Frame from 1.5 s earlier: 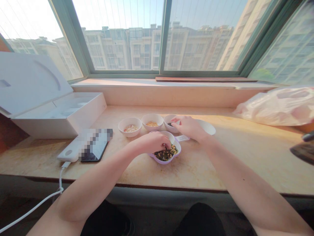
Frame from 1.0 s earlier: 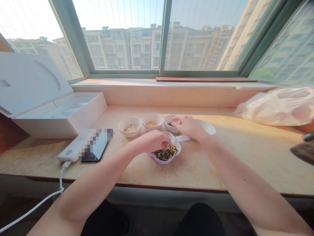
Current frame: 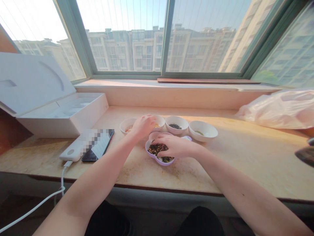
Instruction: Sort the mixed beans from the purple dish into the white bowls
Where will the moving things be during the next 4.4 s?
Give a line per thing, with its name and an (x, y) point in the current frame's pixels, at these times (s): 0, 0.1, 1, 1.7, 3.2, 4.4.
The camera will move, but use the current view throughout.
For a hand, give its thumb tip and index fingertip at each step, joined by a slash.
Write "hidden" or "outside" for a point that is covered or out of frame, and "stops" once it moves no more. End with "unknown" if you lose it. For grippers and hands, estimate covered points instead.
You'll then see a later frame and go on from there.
green mung bean: hidden hidden (156, 146) (196, 123) hidden hidden
yellow bean: hidden hidden hidden hidden (167, 135) (156, 124)
left hand: (153, 122)/(156, 122) (154, 122)/(156, 122) (154, 124)/(157, 125) (164, 157)/(168, 152) (164, 134)/(172, 136) (154, 123)/(157, 124)
right hand: (158, 156)/(155, 152) (158, 153)/(157, 155) (157, 146)/(158, 150) (196, 126)/(196, 127) (191, 121)/(192, 122) (163, 152)/(164, 154)

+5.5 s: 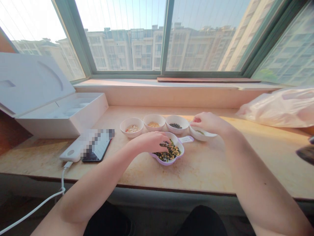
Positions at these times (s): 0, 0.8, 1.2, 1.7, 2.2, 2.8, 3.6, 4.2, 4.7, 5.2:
yellow bean: hidden (164, 147) (165, 146) (157, 122) hidden hidden hidden hidden hidden hidden
green mung bean: hidden hidden hidden hidden hidden (161, 149) (164, 128) (193, 120) hidden hidden
left hand: (167, 150)/(168, 150) (163, 147)/(169, 152) (163, 145)/(170, 149) (154, 123)/(157, 125) (154, 124)/(155, 128) (156, 126)/(159, 129) (157, 125)/(161, 127) (171, 158)/(175, 152) (168, 152)/(172, 156) (172, 149)/(172, 153)
right hand: (191, 125)/(195, 127) (194, 128)/(199, 131) (183, 120)/(185, 122) (164, 144)/(162, 142) (162, 153)/(161, 154) (163, 151)/(160, 154) (162, 129)/(163, 130) (196, 124)/(193, 123) (201, 132)/(200, 133) (197, 127)/(198, 129)

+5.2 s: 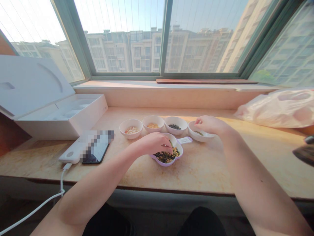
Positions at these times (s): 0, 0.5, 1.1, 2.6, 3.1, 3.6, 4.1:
yellow bean: (169, 150) (155, 122) hidden hidden hidden hidden hidden
black bean: hidden hidden hidden (166, 127) (176, 121) hidden hidden
green mung bean: hidden hidden hidden hidden hidden (165, 151) (167, 144)
left hand: (171, 150)/(171, 154) (153, 122)/(154, 126) (154, 124)/(158, 115) (157, 132)/(161, 136) (165, 157)/(169, 152) (163, 153)/(165, 155) (166, 148)/(166, 149)
right hand: (196, 128)/(197, 130) (163, 143)/(160, 142) (161, 153)/(156, 155) (167, 127)/(165, 125) (179, 122)/(174, 121) (176, 122)/(172, 122) (174, 123)/(171, 122)

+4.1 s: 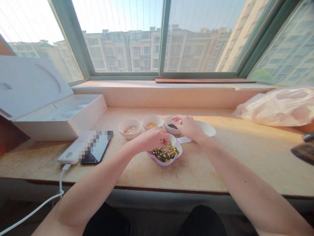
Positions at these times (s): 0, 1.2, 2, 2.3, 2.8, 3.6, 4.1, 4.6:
green mung bean: (167, 144) (175, 120) (194, 129) hidden hidden hidden hidden hidden
yellow bean: hidden hidden (164, 152) (167, 147) (151, 123) hidden hidden hidden
black bean: hidden hidden hidden hidden hidden (157, 150) (160, 134) (164, 129)
left hand: (165, 147)/(165, 148) (167, 139)/(168, 136) (164, 153)/(166, 155) (167, 148)/(167, 150) (150, 124)/(151, 127) (154, 124)/(155, 129) (156, 126)/(159, 129) (159, 125)/(161, 129)
right hand: (174, 122)/(171, 122) (175, 121)/(174, 125) (199, 133)/(200, 135) (192, 125)/(194, 128) (161, 143)/(159, 143) (160, 150)/(156, 154) (157, 136)/(161, 142) (162, 123)/(165, 132)

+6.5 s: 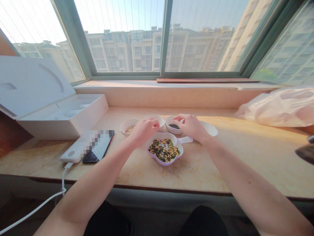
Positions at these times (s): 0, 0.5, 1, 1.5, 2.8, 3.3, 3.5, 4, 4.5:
yellow bean: (158, 127) (153, 121) hidden hidden hidden hidden hidden hidden hidden
green mung bean: hidden hidden hidden (160, 151) (197, 127) hidden hidden hidden hidden
black bean: hidden hidden hidden hidden hidden (165, 150) (166, 149) (167, 140) (164, 130)
left hand: (159, 129)/(159, 131) (150, 123)/(155, 121) (152, 125)/(157, 123) (153, 125)/(157, 124) (166, 156)/(169, 153) (164, 150)/(165, 155) (164, 149)/(167, 153) (164, 141)/(165, 142) (164, 132)/(163, 132)
right hand: (173, 122)/(172, 123) (159, 159)/(154, 151) unknown

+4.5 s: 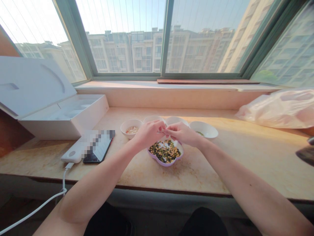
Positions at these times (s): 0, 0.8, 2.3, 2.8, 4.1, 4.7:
black bean: (164, 131) (177, 122) hidden hidden hidden hidden
green mung bean: hidden hidden (167, 130) (197, 125) hidden hidden
yellow bean: hidden hidden hidden hidden (165, 136) (153, 124)
left hand: (165, 133)/(163, 132) (165, 156)/(167, 154) (167, 131)/(164, 130) (174, 162)/(177, 150) (165, 136)/(163, 140) (151, 124)/(154, 126)
right hand: (161, 132)/(167, 139) (178, 124)/(176, 122) (164, 132)/(166, 137) (198, 128)/(199, 130) (186, 121)/(187, 123) (157, 158)/(153, 150)

